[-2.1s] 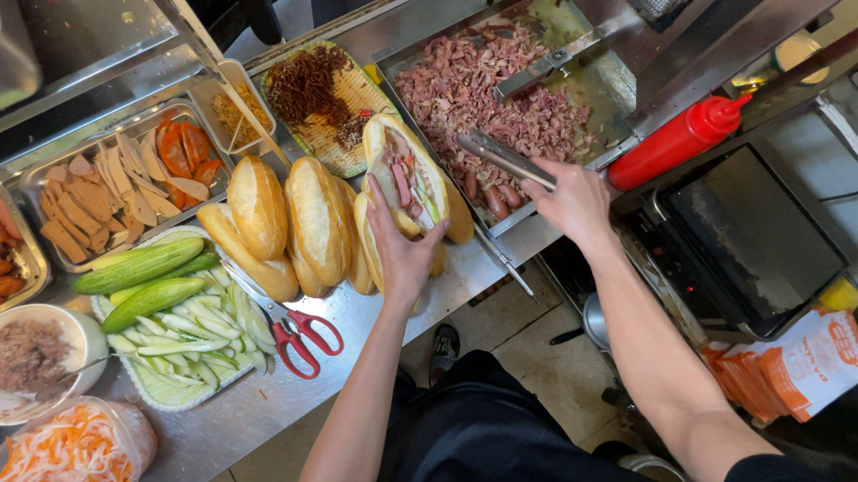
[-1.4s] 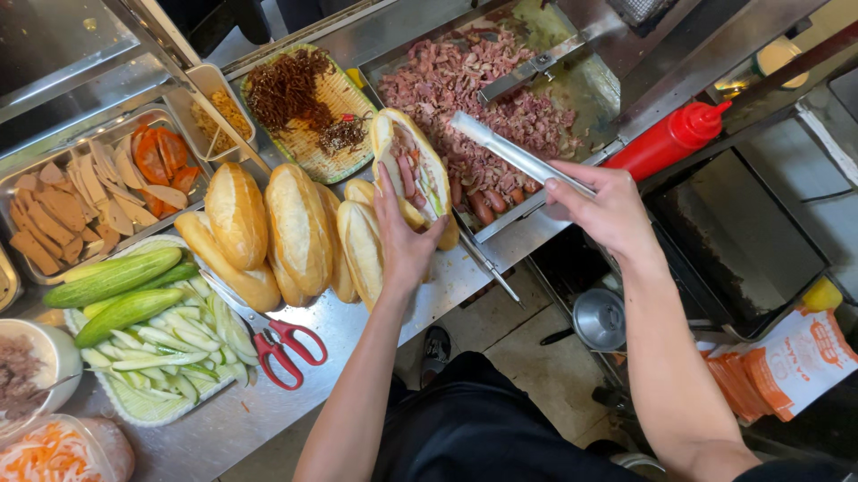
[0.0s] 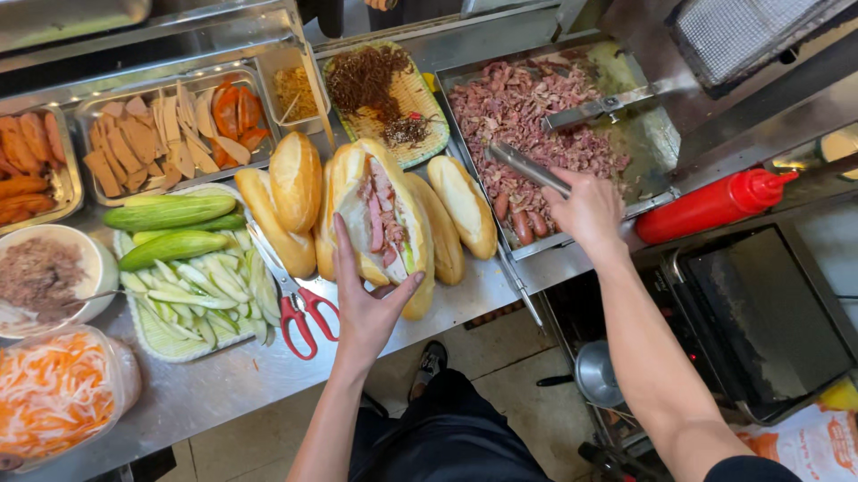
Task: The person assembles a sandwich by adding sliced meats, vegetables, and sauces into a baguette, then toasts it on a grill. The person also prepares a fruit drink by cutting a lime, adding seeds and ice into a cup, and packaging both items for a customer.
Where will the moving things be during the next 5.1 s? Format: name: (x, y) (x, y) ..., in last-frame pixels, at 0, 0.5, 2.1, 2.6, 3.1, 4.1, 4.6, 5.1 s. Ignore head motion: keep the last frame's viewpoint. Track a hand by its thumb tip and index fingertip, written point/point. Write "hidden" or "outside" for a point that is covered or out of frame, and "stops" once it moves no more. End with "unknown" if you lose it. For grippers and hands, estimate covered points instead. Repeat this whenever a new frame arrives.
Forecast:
filled baguette sandwich: (381, 221) (385, 209) outside outside outside outside outside outside
metal tongs: (534, 171) (485, 191) outside outside outside (58, 349) (75, 344) (205, 287)
left hand: (421, 275)/(332, 212) (431, 270)/(344, 210) outside outside (60, 372)/outside (113, 388)/outside (115, 421)/outside outside
right hand: (546, 189)/(551, 167) (519, 219)/(514, 188) outside outside outside (117, 376)/(94, 333) (141, 361)/(116, 317) (242, 303)/(240, 277)

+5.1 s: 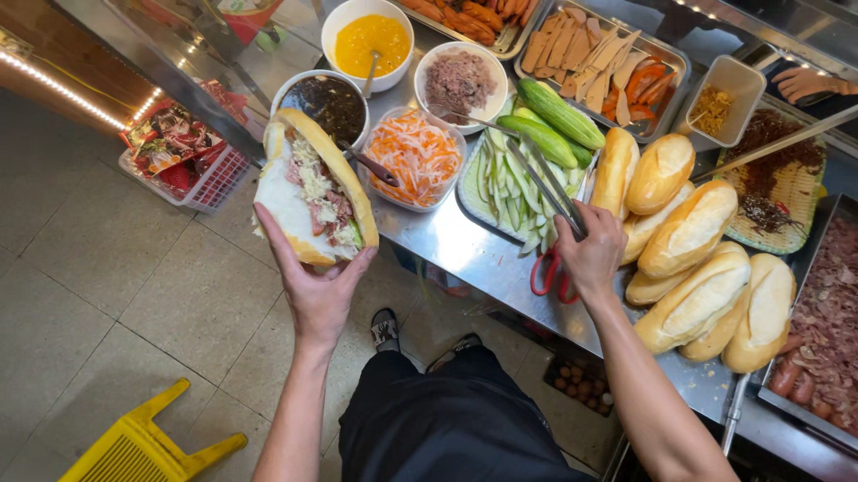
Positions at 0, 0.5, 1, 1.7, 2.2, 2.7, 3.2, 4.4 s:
filled baguette sandwich: (316, 190) (256, 185) (242, 181) (255, 127) (248, 115) (238, 114) (234, 160) outside
sauce ladle with dark handle: (359, 157) (359, 157) (337, 90) (381, 80) (367, 89) (340, 103) (342, 133) hidden
left hand: (368, 252)/(256, 203) (301, 249)/(203, 191) (280, 244)/(197, 182) (304, 182)/(205, 124) (299, 159)/(189, 90) (289, 178)/(182, 98) (266, 223)/(185, 155) outside
right hand: (558, 219)/(577, 201) (372, 166)/(389, 141) (348, 102)/(349, 88) (435, 79)/(433, 78) (431, 105)/(432, 100) (389, 157)/(398, 132) (347, 168)/(351, 152) outside

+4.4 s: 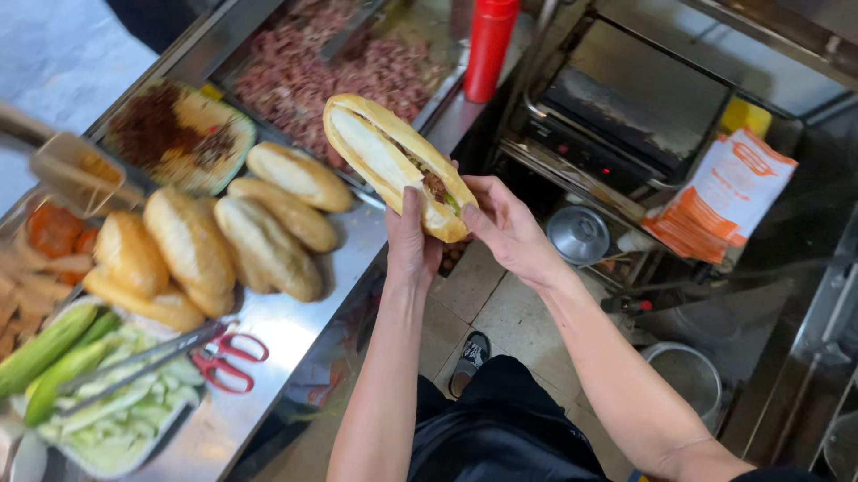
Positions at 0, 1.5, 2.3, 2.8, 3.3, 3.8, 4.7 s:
filled baguette sandwich: (399, 163) (615, 97) hidden hidden hidden hidden hidden
sandwich press grill lid: (641, 91) hidden (641, 90) (672, 73) (672, 73) hidden hidden
left hand: (409, 190)/(422, 160) (597, 41)/(596, 33) (557, 117)/(561, 107) (640, 181)/(657, 142) (807, 299)/(820, 290) outside outside
right hand: (456, 215)/(455, 182) (601, 100)/(609, 111) (566, 189)/(564, 195) (613, 206)/(611, 202) (857, 341)/(848, 297) outside outside

